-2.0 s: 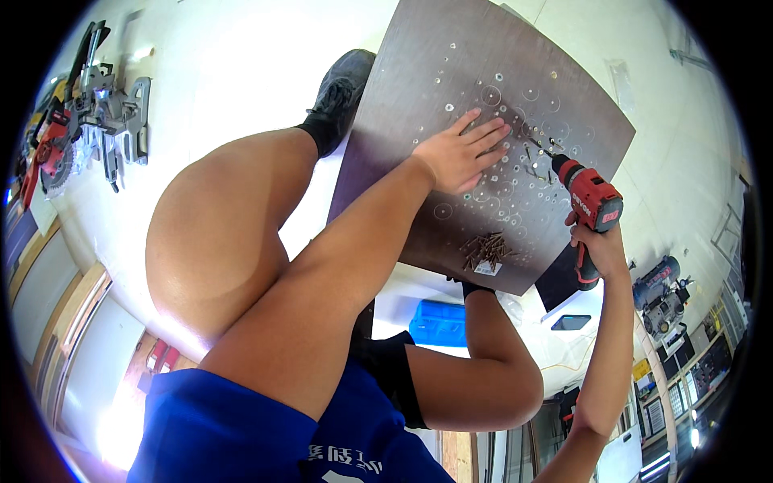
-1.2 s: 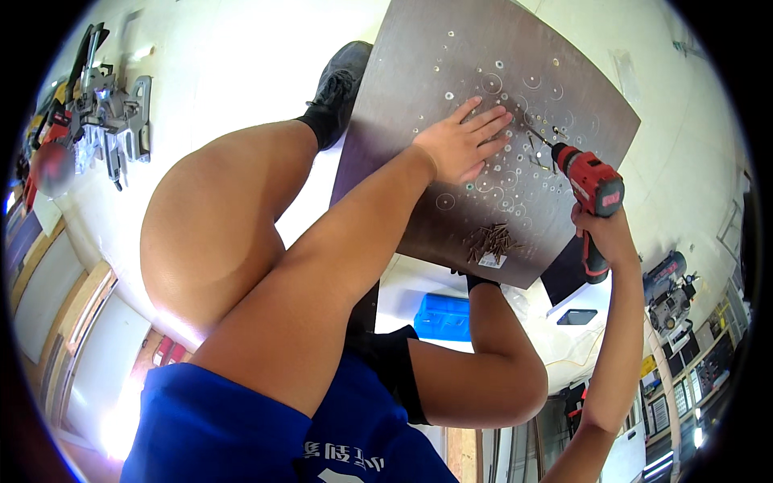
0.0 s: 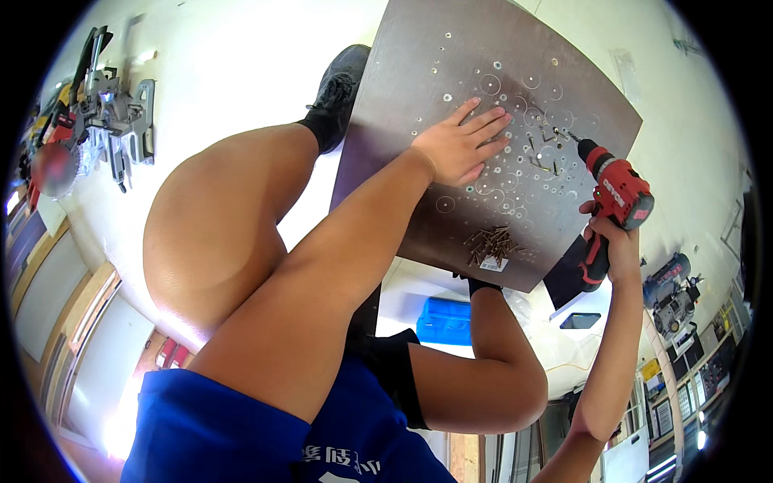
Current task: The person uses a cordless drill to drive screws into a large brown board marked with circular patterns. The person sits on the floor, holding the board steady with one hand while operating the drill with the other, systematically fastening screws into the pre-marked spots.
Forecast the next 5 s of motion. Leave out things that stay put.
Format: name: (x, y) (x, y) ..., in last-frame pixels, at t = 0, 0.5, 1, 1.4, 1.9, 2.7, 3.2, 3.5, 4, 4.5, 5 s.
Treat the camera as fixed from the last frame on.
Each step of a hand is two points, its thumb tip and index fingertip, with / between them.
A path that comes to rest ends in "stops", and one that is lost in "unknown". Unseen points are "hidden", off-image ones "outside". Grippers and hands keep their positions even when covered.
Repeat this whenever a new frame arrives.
red and black cordless drill: (618, 191) (604, 183) (599, 183) (604, 179) (609, 188) (603, 193) (607, 178) (609, 180) (606, 179) (616, 167) (618, 168)
right hand: (593, 223)/(591, 196) (582, 217)/(580, 193) (577, 217)/(576, 195) (581, 215)/(579, 201) (584, 222)/(583, 206) (585, 225)/(581, 201) (586, 211)/(583, 187) (586, 211)/(583, 187) (583, 211)/(581, 187) (593, 203)/(588, 186) (595, 202)/(587, 179)

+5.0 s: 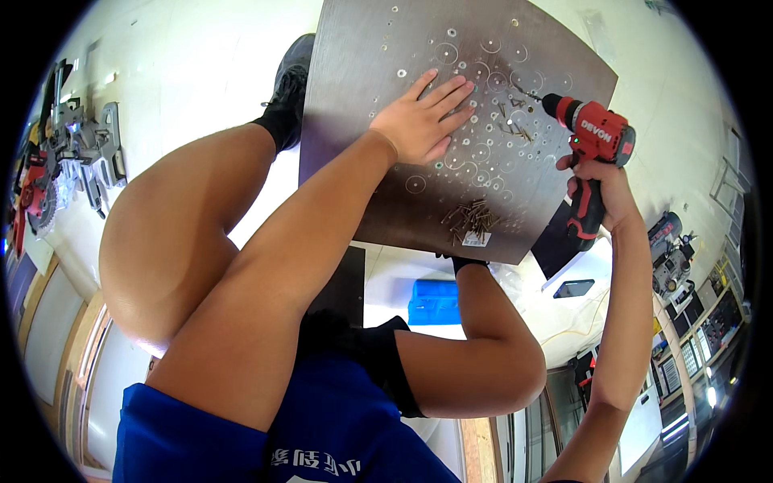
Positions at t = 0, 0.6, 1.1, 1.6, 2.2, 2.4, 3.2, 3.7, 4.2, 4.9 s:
red and black cordless drill: (599, 132) (597, 131) (601, 128) (603, 135) (606, 132) (618, 152) (576, 131) (574, 128) (580, 122) (588, 131)
right hand: (578, 169)/(568, 145) (576, 168)/(567, 149) (579, 166)/(570, 150) (581, 172)/(570, 151) (587, 173)/(576, 154) (594, 186)/(587, 158) (559, 176)/(552, 145) (559, 168)/(554, 150) (563, 170)/(558, 154) (570, 177)/(563, 152)

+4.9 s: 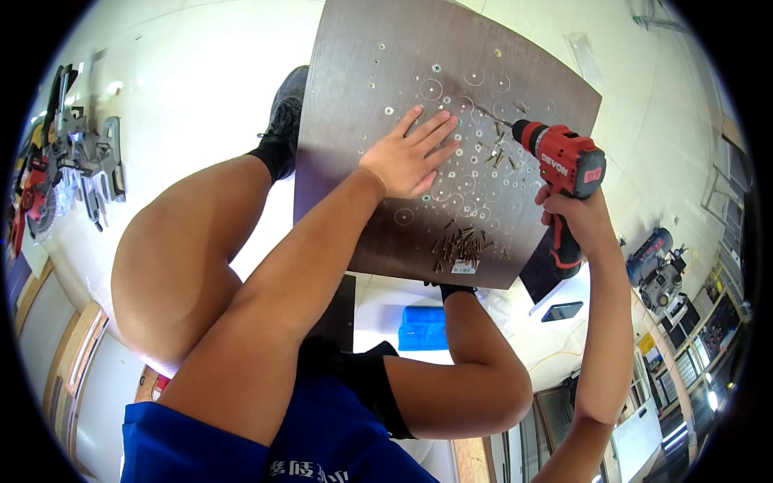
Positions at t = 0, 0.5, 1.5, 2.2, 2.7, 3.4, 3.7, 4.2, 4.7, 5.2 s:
red and black cordless drill: (568, 158) (555, 168) (556, 164) (558, 160) (559, 161) (560, 155) (559, 159) (555, 143) stops
right hand: (550, 205)/(544, 180) (538, 210)/(531, 179) (541, 207)/(535, 181) (541, 206)/(537, 188) (545, 209)/(539, 184) (545, 203)/(548, 192) (546, 209)/(546, 196) (541, 190)/(532, 162) stops

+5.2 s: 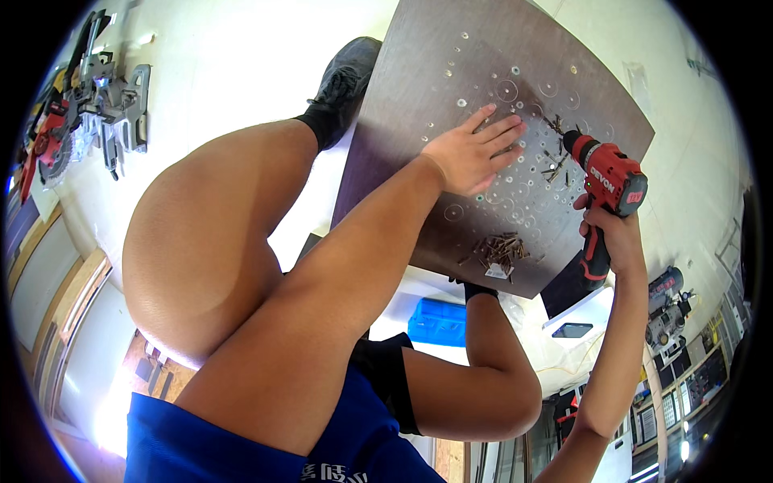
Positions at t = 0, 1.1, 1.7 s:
red and black cordless drill: (611, 178) (615, 178) (629, 286)
right hand: (589, 216)/(586, 190) (590, 219)/(588, 201) (584, 308)/(596, 268)

